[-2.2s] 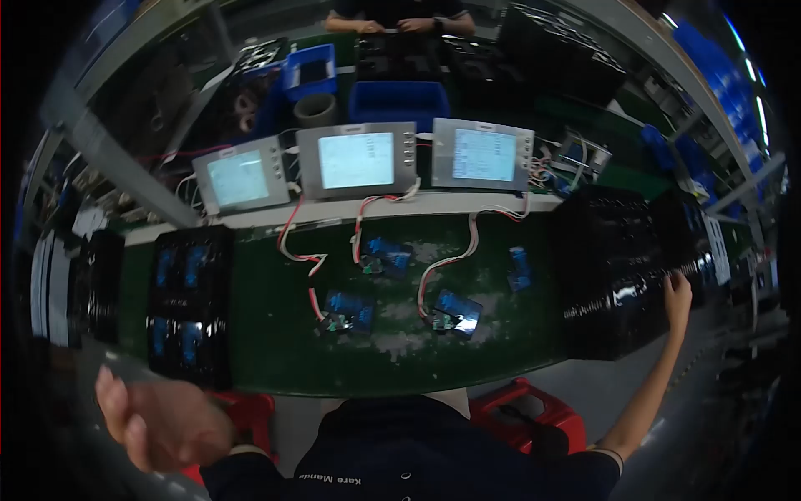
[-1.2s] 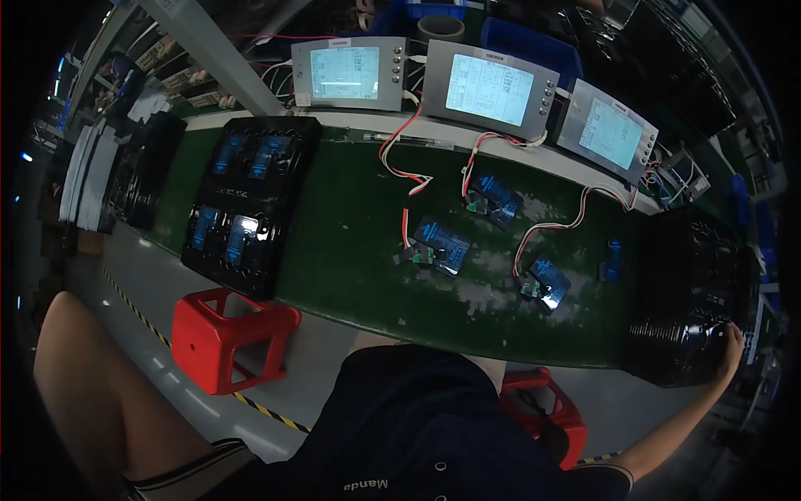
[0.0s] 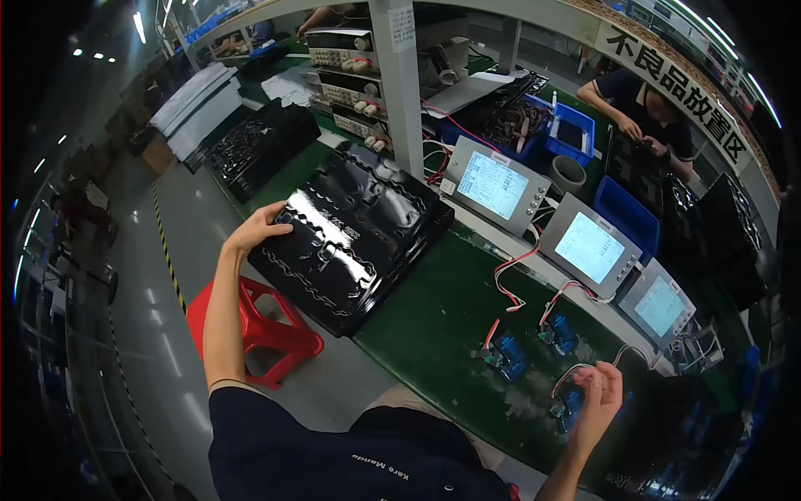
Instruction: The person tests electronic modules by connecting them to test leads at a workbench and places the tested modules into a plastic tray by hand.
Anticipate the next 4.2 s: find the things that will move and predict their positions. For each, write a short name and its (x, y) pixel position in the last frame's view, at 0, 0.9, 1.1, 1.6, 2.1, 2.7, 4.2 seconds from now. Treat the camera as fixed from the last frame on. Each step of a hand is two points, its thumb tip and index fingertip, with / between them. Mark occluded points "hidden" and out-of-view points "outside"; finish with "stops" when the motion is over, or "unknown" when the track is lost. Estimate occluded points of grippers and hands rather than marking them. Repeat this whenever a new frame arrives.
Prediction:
black plastic tray: (350, 235) (371, 238) stops
blue display module: hidden (706, 410) (706, 410) (706, 410) (705, 397) (695, 376) (646, 381)
left hand: (292, 229)/(299, 205) (386, 283)/(406, 241) (440, 312)/(464, 278) (461, 322)/(478, 310) (461, 324)/(479, 315) (515, 369)/(530, 363) (565, 420)/(591, 398)

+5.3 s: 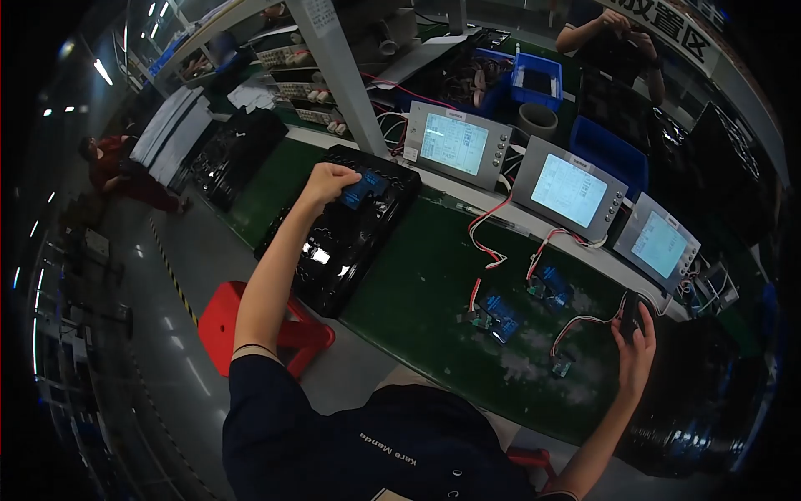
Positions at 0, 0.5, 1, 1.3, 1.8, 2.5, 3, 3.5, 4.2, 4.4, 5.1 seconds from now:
blue display module: (628, 314) (583, 330) (574, 342) (583, 345) (590, 366) (576, 362) stops
blue display module: (685, 435) (685, 435) (685, 435) (685, 435) (685, 435) (685, 435) (685, 435) (685, 435) (691, 437) (688, 436) (661, 340)
left hand: (358, 175)/(357, 178) (492, 280)/(498, 278) (568, 351)/(566, 348) (570, 353)/(571, 353) (541, 379)/(560, 369) unknown
right hand: (637, 329)/(639, 303) (567, 354)/(605, 314) (565, 367)/(595, 337) (569, 372)/(583, 358) (578, 390)/(588, 378) (564, 387)/(573, 374) (565, 387)/(574, 373) (699, 441)/(694, 447) (685, 437)/(702, 431) (673, 447)/(700, 431) (650, 362)/(676, 325)

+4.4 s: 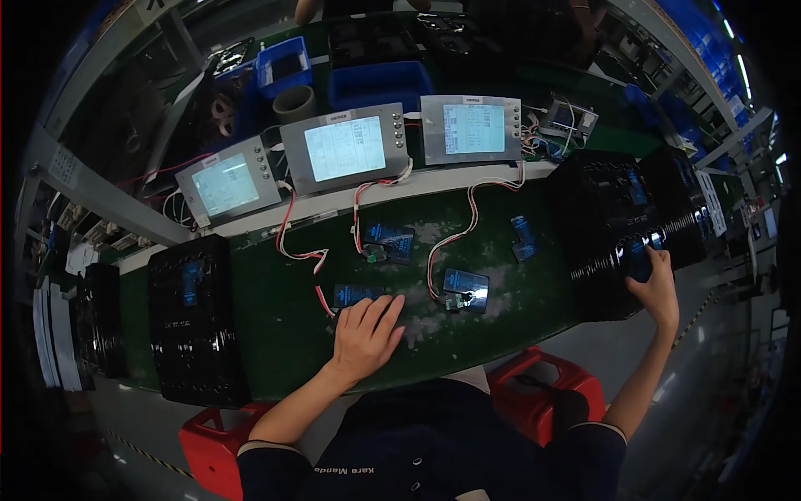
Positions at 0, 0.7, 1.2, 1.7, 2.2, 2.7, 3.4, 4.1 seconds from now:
blue display module: (389, 242) (389, 242) (396, 242) (402, 247) (209, 286) (200, 361) stops
blue display module: (638, 261) (529, 212) (468, 206) (470, 207) (475, 205) (462, 224) (405, 253) (387, 237)
left hand: (397, 328)/(400, 298) (373, 262)/(379, 250) (371, 264)/(370, 262) (401, 262)/(396, 217) (194, 277)/(193, 270) (175, 344)/(172, 341) (402, 267)/(403, 266) (375, 283)/(373, 256)
right hand: (631, 279)/(648, 247) (532, 239)/(536, 188) (476, 227)/(473, 191) (478, 228)/(477, 189) (489, 225)/(484, 189) (469, 237)/(463, 194) (419, 280)/(411, 242) (401, 263)/(394, 249)

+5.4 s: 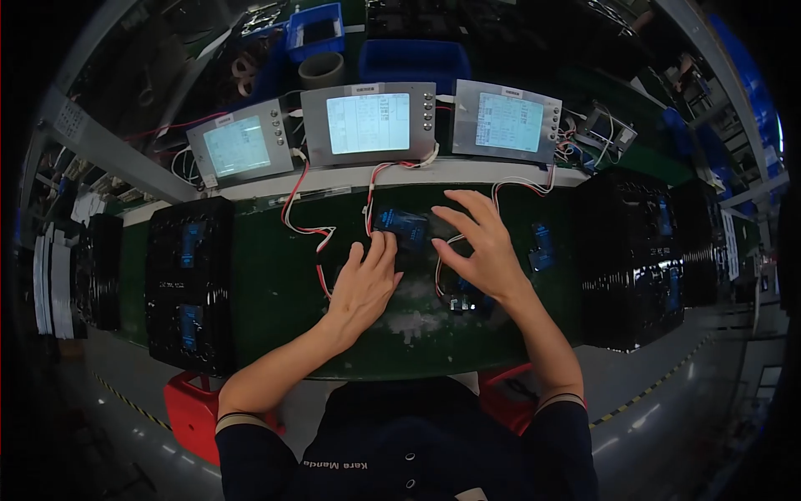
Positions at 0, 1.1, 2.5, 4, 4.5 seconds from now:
blue display module: (365, 291) (365, 291) (370, 296) (160, 245) (160, 245)
blue display module: (673, 288) (673, 288) (458, 226) (449, 239) (410, 249)
left hand: (393, 275)/(387, 239) (338, 277)/(338, 245) (367, 316)/(357, 267) (206, 346)/(183, 319) (202, 327)/(178, 302)
right hand: (440, 242)/(439, 211) (685, 283)/(683, 297) (460, 244)/(459, 194) (455, 257)/(453, 205) (416, 286)/(421, 226)

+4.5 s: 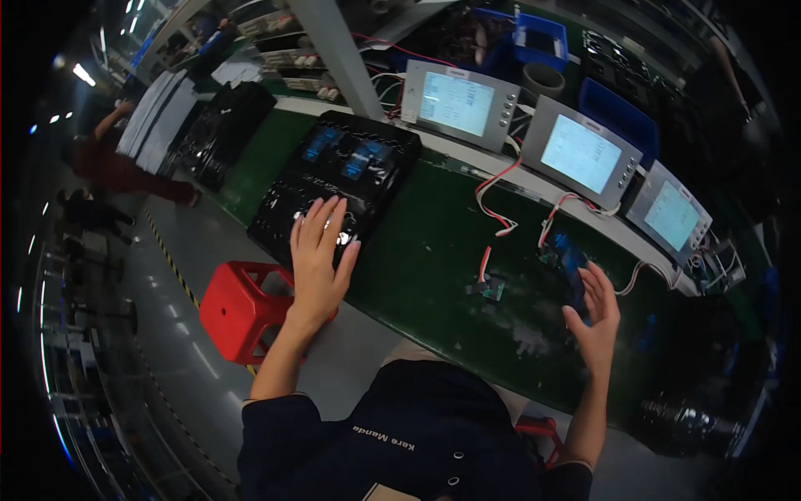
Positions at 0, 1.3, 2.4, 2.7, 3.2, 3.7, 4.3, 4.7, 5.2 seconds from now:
blue display module: (572, 278) (516, 283) (513, 284) stops
left hand: (352, 241)/(344, 204) (478, 309)/(494, 292) (482, 315)/(496, 290) (481, 317)/(497, 291) (463, 297)/(475, 275) (466, 297)/(476, 278) (459, 289)/(467, 269) stops
right hand: (563, 310)/(590, 265) (510, 313)/(513, 293) (506, 314)/(509, 294) (506, 314)/(515, 286) (506, 313)/(521, 279) (506, 314)/(522, 277) (721, 408)/(723, 404) (732, 370)/(731, 379) (729, 358)/(742, 351)

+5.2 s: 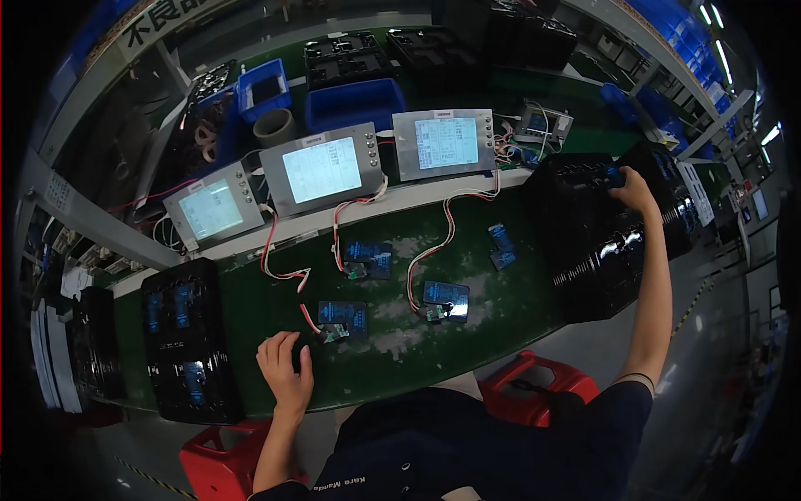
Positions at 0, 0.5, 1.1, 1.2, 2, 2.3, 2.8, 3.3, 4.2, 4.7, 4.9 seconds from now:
blue display module: (446, 301) (446, 301) (446, 301) (446, 301) (448, 300) (456, 306) (413, 311) (160, 383) stops
blue display module: (615, 177) (615, 179) (471, 230) (453, 241) (455, 247) (456, 249) (460, 247) (458, 252) (403, 305) (427, 291) (450, 291)
left hand: (303, 351)/(295, 335) (304, 350)/(296, 335) (418, 330)/(427, 311) (430, 325)/(439, 309) (434, 325)/(431, 319) (454, 318)/(450, 279) (411, 305)/(408, 298) (149, 371)/(149, 369) (397, 316)/(400, 315) (408, 318)/(408, 314) (421, 336)/(427, 314)
right hand: (610, 187)/(619, 171) (613, 193)/(626, 172) (484, 255)/(480, 209) (464, 260)/(458, 222) unknown

